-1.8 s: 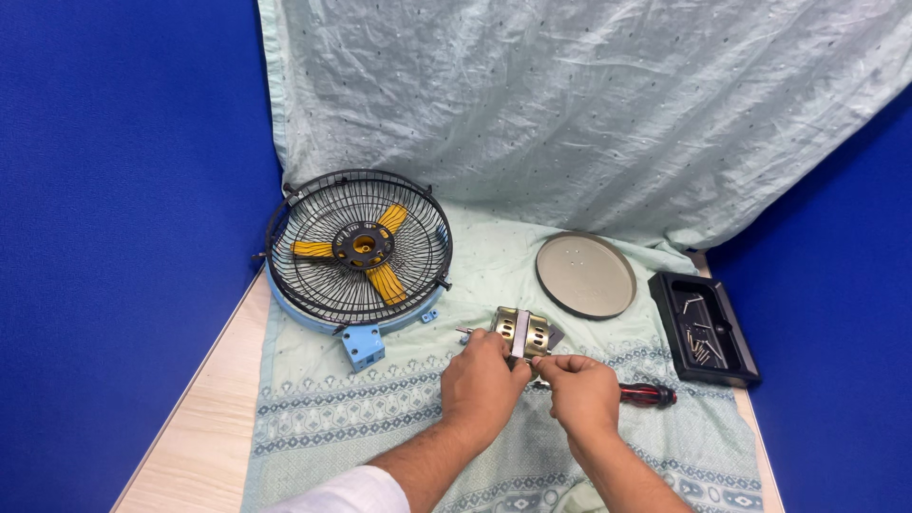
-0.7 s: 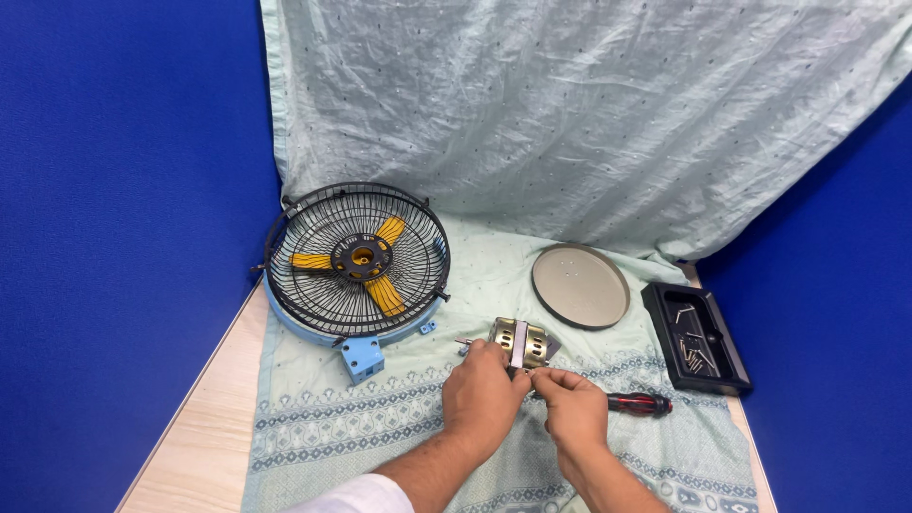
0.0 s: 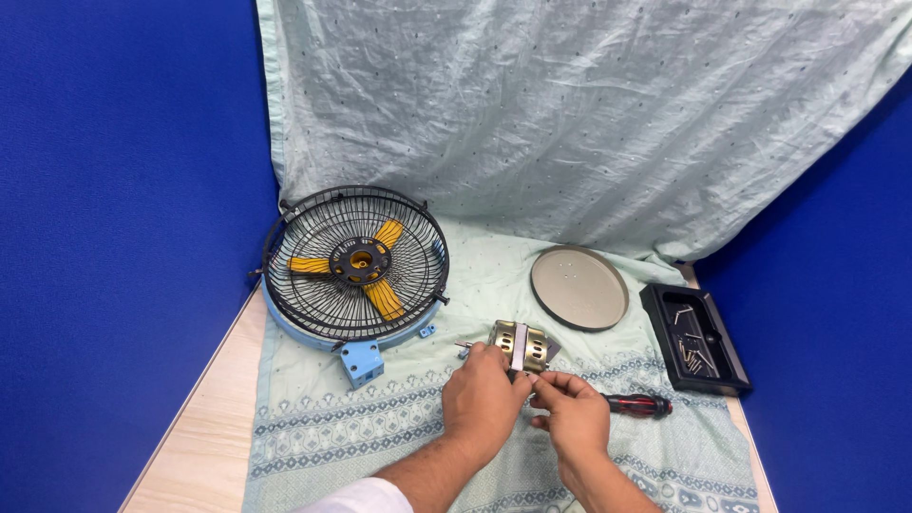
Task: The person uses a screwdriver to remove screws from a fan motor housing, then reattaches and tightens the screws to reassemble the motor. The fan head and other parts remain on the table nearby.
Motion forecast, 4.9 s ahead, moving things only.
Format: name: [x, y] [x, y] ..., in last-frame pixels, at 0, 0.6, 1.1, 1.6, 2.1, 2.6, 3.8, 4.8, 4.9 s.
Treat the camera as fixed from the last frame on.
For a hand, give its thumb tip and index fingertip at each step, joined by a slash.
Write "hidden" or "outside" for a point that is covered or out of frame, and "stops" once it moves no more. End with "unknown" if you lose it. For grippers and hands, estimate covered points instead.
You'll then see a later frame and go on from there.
right hand: [533, 376]/[535, 378] [533, 383]/[535, 381] [541, 376]/[536, 385] [531, 380]/[531, 381] [531, 384]/[535, 374] [532, 374]/[539, 377] [528, 363]/[540, 365] stops

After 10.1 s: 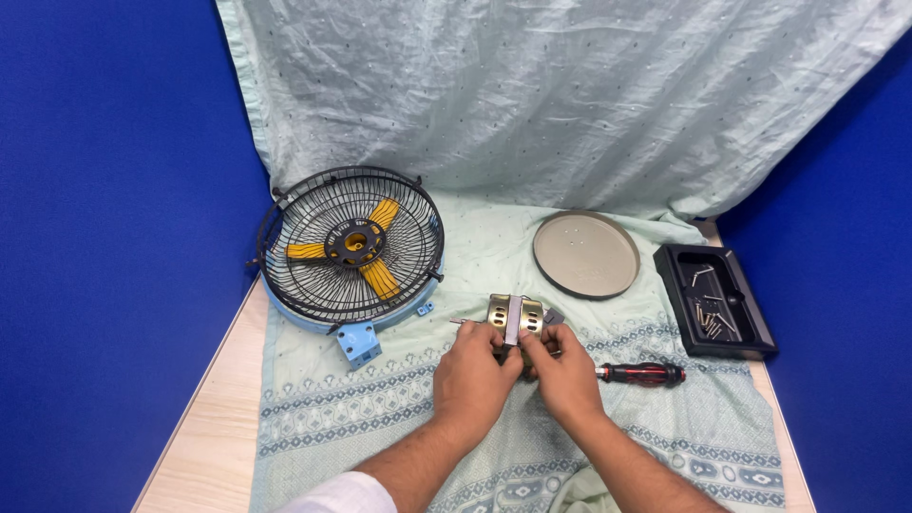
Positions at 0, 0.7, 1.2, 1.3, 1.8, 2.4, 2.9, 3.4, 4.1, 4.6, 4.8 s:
brass-colored fan motor: [513, 323] [514, 323] [514, 329] [514, 329] [514, 329] [499, 345] [459, 357] [465, 348] stops
left hand: [517, 355]/[498, 351] [516, 354]/[497, 350] [488, 325]/[477, 334] [459, 326]/[457, 329] [422, 341]/[424, 319] [484, 356]/[471, 353] [450, 353]/[432, 365] [462, 345]/[434, 368] [386, 375]/[383, 380] [416, 333]/[415, 335] [429, 320]/[426, 316]
right hand: [526, 337]/[534, 345] [525, 335]/[536, 355] [584, 333]/[584, 346] [585, 341]/[588, 344] [541, 357]/[551, 341] [507, 373]/[521, 354] [469, 382]/[487, 364] [528, 324]/[515, 322] [530, 318]/[531, 315] [668, 317]/[658, 317] [711, 314]/[712, 313]

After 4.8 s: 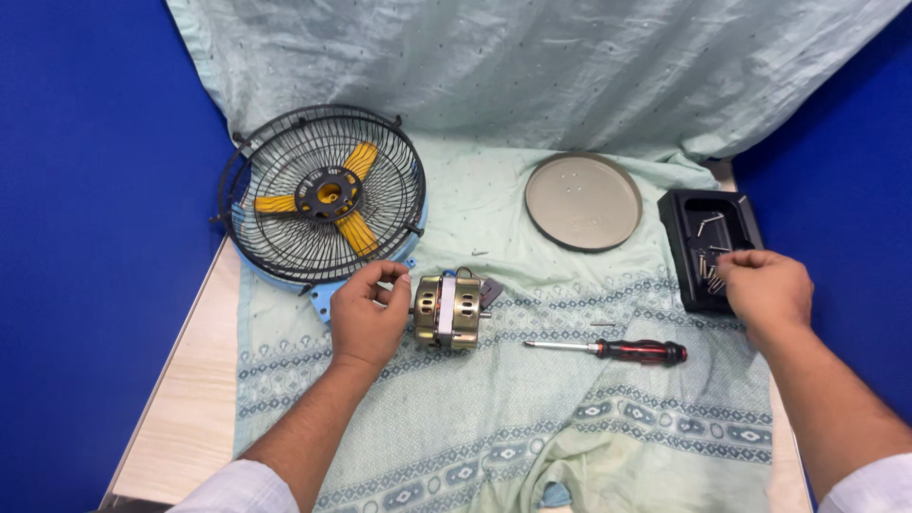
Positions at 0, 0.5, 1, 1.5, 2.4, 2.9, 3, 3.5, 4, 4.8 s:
thin metal screw: hidden hidden [699, 272] [627, 250] [460, 279] [457, 275] [457, 276] [459, 273] [472, 284] [460, 285]
left hand: [406, 278]/[404, 273] [421, 273]/[422, 268] [424, 270]/[426, 264] [499, 246]/[498, 233] [419, 278]/[419, 277] [439, 282]/[435, 283] [439, 280]/[436, 282] [455, 274]/[429, 281] [449, 271]/[440, 283] [439, 278]/[426, 285]
right hand: [726, 268]/[728, 266] [703, 275]/[701, 257] [703, 281]/[704, 270] [635, 242]/[621, 257] [464, 280]/[466, 286] [464, 279]/[465, 286] [465, 278]/[464, 286] [471, 282]/[464, 284] [485, 290]/[476, 283] [469, 289]/[462, 288]

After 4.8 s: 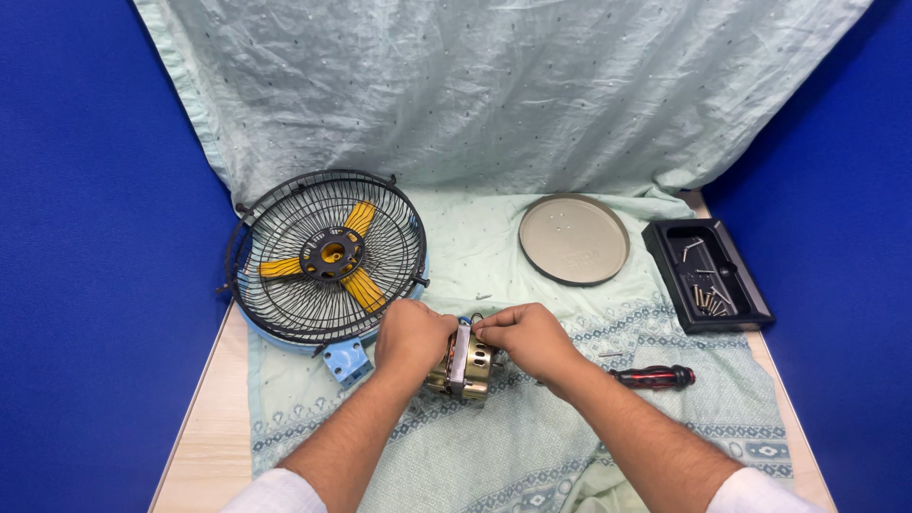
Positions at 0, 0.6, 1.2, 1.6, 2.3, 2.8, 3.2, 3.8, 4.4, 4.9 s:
thin metal screw: [472, 329] hidden hidden hidden [492, 323] [495, 320] [483, 325] [478, 332] hidden hidden
left hand: [451, 325]/[438, 333] [459, 330]/[450, 341] [451, 337]/[439, 343] [476, 354]/[446, 353] [471, 347]/[452, 350] [472, 347]/[451, 349] [471, 345]/[447, 346] [475, 343]/[444, 342] [470, 345]/[441, 339] [466, 343]/[443, 336]
right hand: [481, 333]/[473, 332] [476, 347]/[477, 349] [468, 341]/[472, 349] [496, 343]/[476, 338] [511, 319]/[501, 319] [508, 314]/[503, 317] [497, 321]/[495, 326] [486, 332]/[484, 332] [478, 328]/[485, 335] [478, 326]/[491, 339]

